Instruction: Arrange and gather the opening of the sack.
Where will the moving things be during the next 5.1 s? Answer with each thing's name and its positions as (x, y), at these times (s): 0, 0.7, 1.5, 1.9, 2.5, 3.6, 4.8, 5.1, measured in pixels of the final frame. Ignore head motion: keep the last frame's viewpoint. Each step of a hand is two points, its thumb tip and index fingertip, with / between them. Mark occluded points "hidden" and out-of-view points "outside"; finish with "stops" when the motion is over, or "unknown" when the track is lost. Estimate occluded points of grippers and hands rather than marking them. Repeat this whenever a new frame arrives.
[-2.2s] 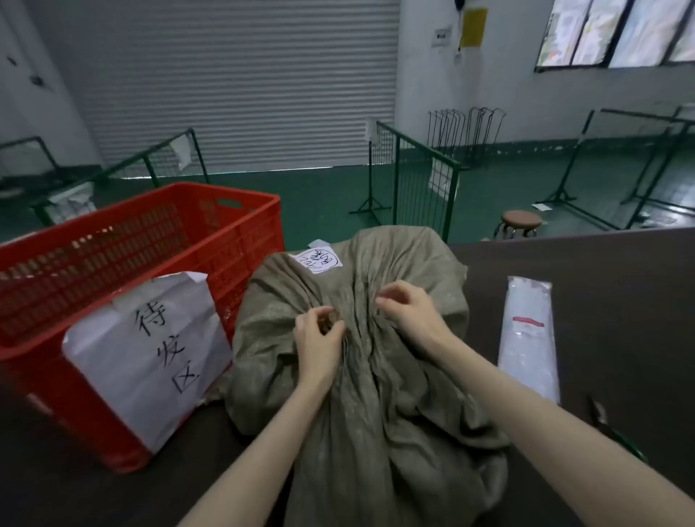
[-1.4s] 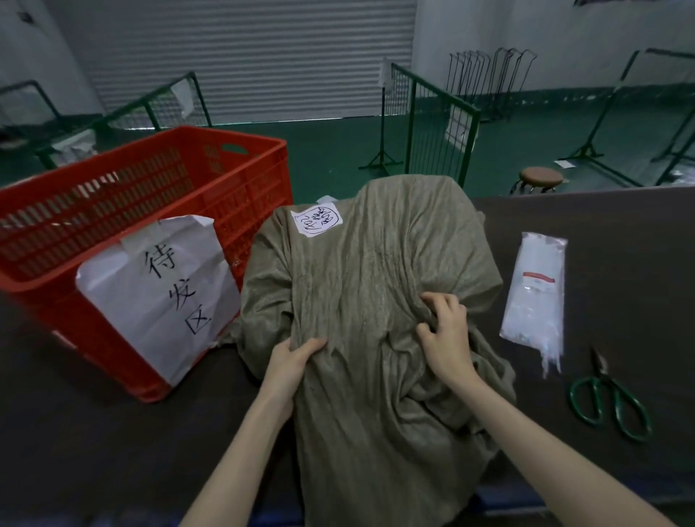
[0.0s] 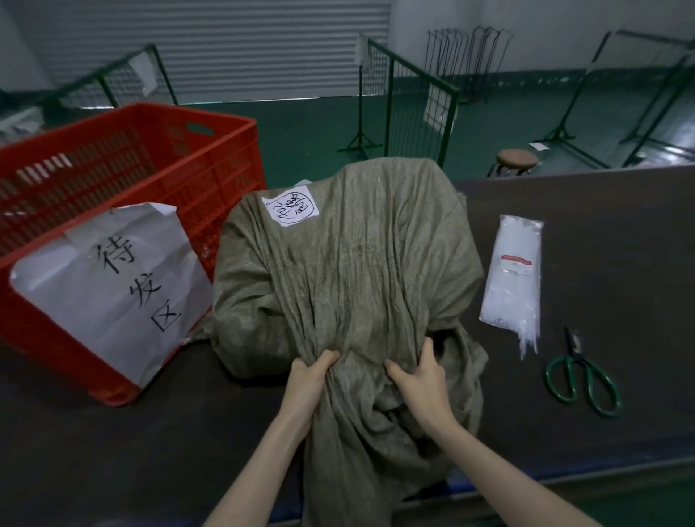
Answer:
olive green woven sack: (353, 310) (346, 310) (350, 311) (357, 305) (359, 295) (354, 297) stops
left hand: (339, 348)/(329, 345) (350, 360)/(364, 339) (364, 342)/(365, 328) (386, 318)/(389, 299) (394, 277)/(409, 286) (391, 292)/(394, 299) (388, 326)/(381, 305) (388, 333)/(379, 309)
right hand: (385, 360)/(401, 336) (373, 359)/(380, 317) (377, 385)/(378, 368) (382, 374)/(379, 338) (429, 344)/(424, 310) (396, 360)/(387, 349) (450, 305)/(444, 295) (512, 334)/(514, 330)

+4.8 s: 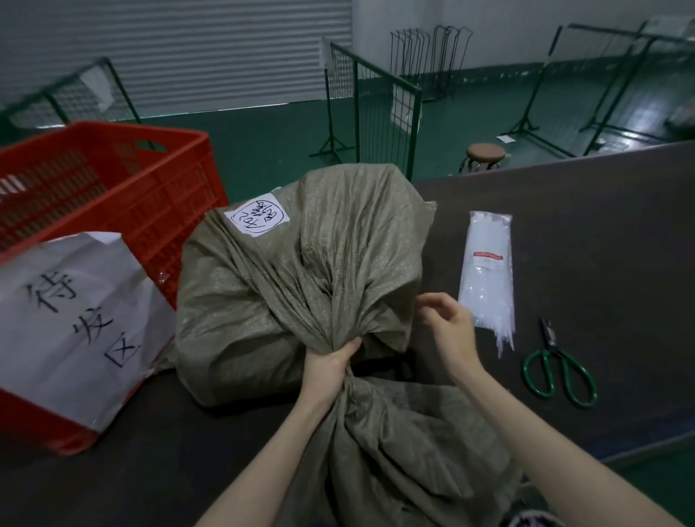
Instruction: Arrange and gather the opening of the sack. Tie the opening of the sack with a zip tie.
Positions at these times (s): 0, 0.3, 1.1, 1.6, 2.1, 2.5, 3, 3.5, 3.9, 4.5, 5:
white zip tie: hidden hidden (500, 337) (474, 329) (410, 328) (379, 346) (388, 368) (383, 373) (388, 362) (396, 345) (397, 306)
left hand: (359, 340)/(349, 318) (359, 347)/(349, 323) (359, 347)/(352, 325) (359, 349)/(351, 326) (359, 351)/(353, 327) (359, 361)/(359, 353) (347, 368)/(342, 355) (325, 356)/(332, 355) (331, 385)/(338, 389) (256, 355)/(273, 360) (211, 292)/(223, 296)
right hand: (421, 311)/(414, 302) (487, 333)/(489, 328) (487, 340)/(493, 347) (465, 333)/(460, 332) (405, 336)/(391, 333) (373, 342)/(369, 339) (390, 368)/(383, 366) (389, 382)/(372, 382) (357, 378)/(359, 376) (383, 347)/(387, 354) (409, 298)/(418, 300)

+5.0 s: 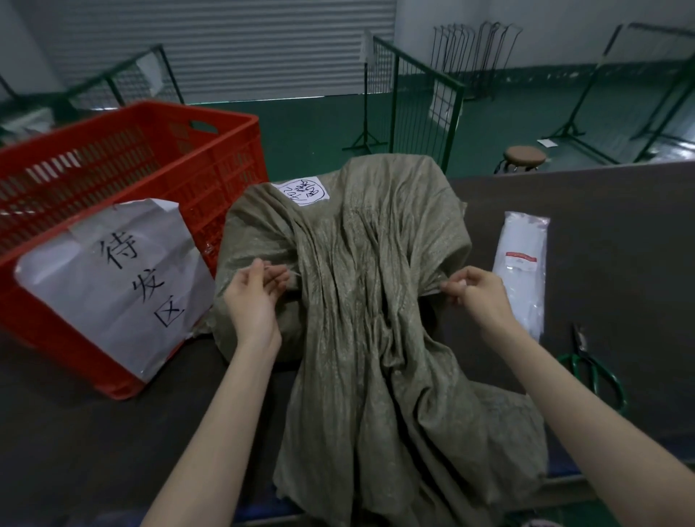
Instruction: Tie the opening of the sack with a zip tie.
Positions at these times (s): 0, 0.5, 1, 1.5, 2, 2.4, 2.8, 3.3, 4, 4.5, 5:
white zip tie: (430, 291) (444, 245) (374, 198) (360, 214) (359, 215) (358, 218) (357, 221) (353, 229) (351, 235) (360, 242) (362, 246)
left hand: (257, 262)/(268, 266) (326, 216)/(329, 217) (343, 220)/(350, 222) (337, 229)/(345, 237) (346, 233)/(356, 238) (347, 236)/(356, 241) (342, 234)/(348, 241) (339, 233)/(341, 237) (345, 236)/(348, 236) (353, 239)/(355, 241) (356, 242)/(356, 247)
right hand: (441, 286)/(451, 289) (458, 227)/(463, 221) (382, 182)/(384, 187) (368, 208)/(361, 215) (369, 209)/(372, 215) (367, 210)/(369, 217) (363, 216)/(369, 220) (356, 225)/(365, 224) (349, 236)/(366, 222) (361, 227)/(358, 225) (373, 213)/(366, 214)

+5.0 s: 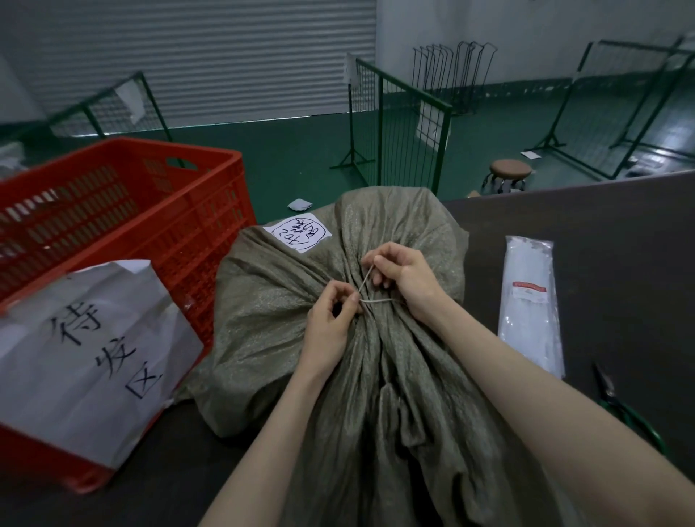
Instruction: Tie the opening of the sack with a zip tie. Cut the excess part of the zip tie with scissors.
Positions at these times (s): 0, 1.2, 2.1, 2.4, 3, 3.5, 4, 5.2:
white zip tie: (364, 299) (373, 322) (377, 331) (377, 334) (366, 336) (368, 341) (371, 339) (372, 336)
green-handled scissors: (617, 410) (617, 410) (617, 410) (617, 410) (617, 410) (617, 410) (616, 418) (531, 329)
left hand: (357, 294)/(357, 300) (364, 325)/(362, 326) (370, 338)/(364, 341) (367, 332)/(362, 342) (347, 335)/(357, 339) (328, 362)/(347, 354) (341, 379)/(354, 367) (337, 375)/(349, 362)
right hand: (374, 260)/(367, 264) (442, 150)/(451, 153) (439, 169)/(446, 169) (454, 180)/(451, 180) (447, 268)/(436, 255) (509, 356)/(501, 348) (593, 432)/(616, 425) (529, 355)/(537, 328)

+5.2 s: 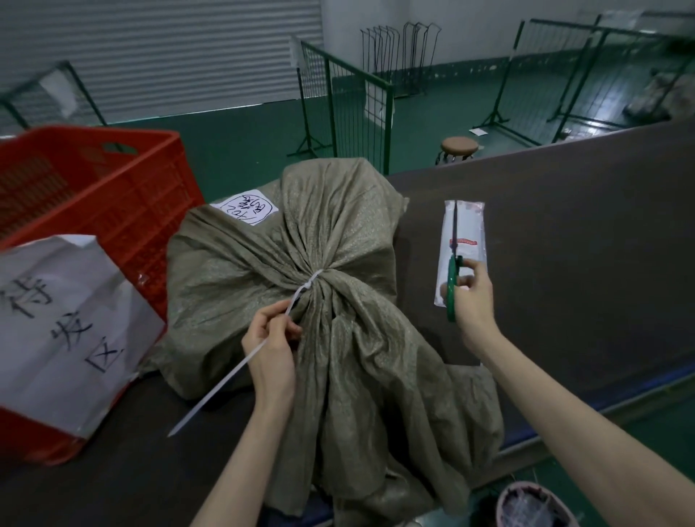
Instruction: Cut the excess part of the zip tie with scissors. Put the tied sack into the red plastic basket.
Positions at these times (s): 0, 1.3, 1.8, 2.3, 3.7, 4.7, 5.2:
green-handled scissors: (453, 268) (342, 336) (344, 327) (335, 319) (461, 278) (508, 328) (508, 328)
white zip tie tail piece: hidden hidden hidden hidden (309, 352) (351, 349) (349, 363)
left hand: (283, 316)/(292, 303) (246, 293)/(255, 287) (251, 299)/(265, 293) (267, 329)/(279, 329) (351, 322)/(369, 330) (382, 335)/(394, 338) (386, 338)/(386, 333)
right hand: (448, 287)/(453, 264) (333, 318)/(323, 349) (331, 309)/(322, 343) (321, 301)/(312, 329) (453, 285)/(458, 268) (440, 292)/(436, 293) (405, 305)/(414, 316)

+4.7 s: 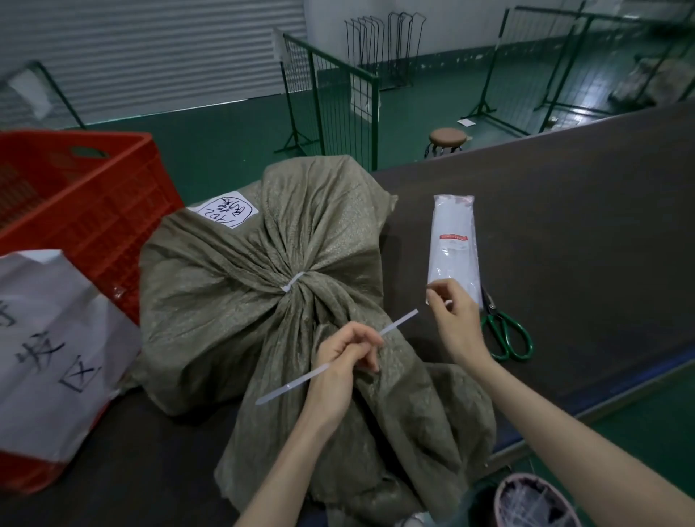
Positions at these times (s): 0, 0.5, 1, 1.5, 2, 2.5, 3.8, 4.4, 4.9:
white zip tie tail piece: (338, 361) (336, 376) (397, 324) (540, 345) (637, 441) hidden hidden hidden hidden
left hand: (369, 345)/(382, 348) (374, 348)/(373, 343) (355, 328)/(360, 333) (436, 356)/(452, 355) (505, 390)/(512, 384) (522, 385)/(529, 383) (273, 312)/(279, 292) (182, 332)/(155, 316) (174, 330)/(130, 335)
right hand: (430, 294)/(426, 295) (392, 312)/(402, 323) (479, 299)/(481, 305) (571, 310)/(559, 326) (646, 414)/(654, 448) (658, 482)/(658, 487) (381, 300)/(384, 284) (339, 240)/(362, 216) (339, 244)/(367, 234)

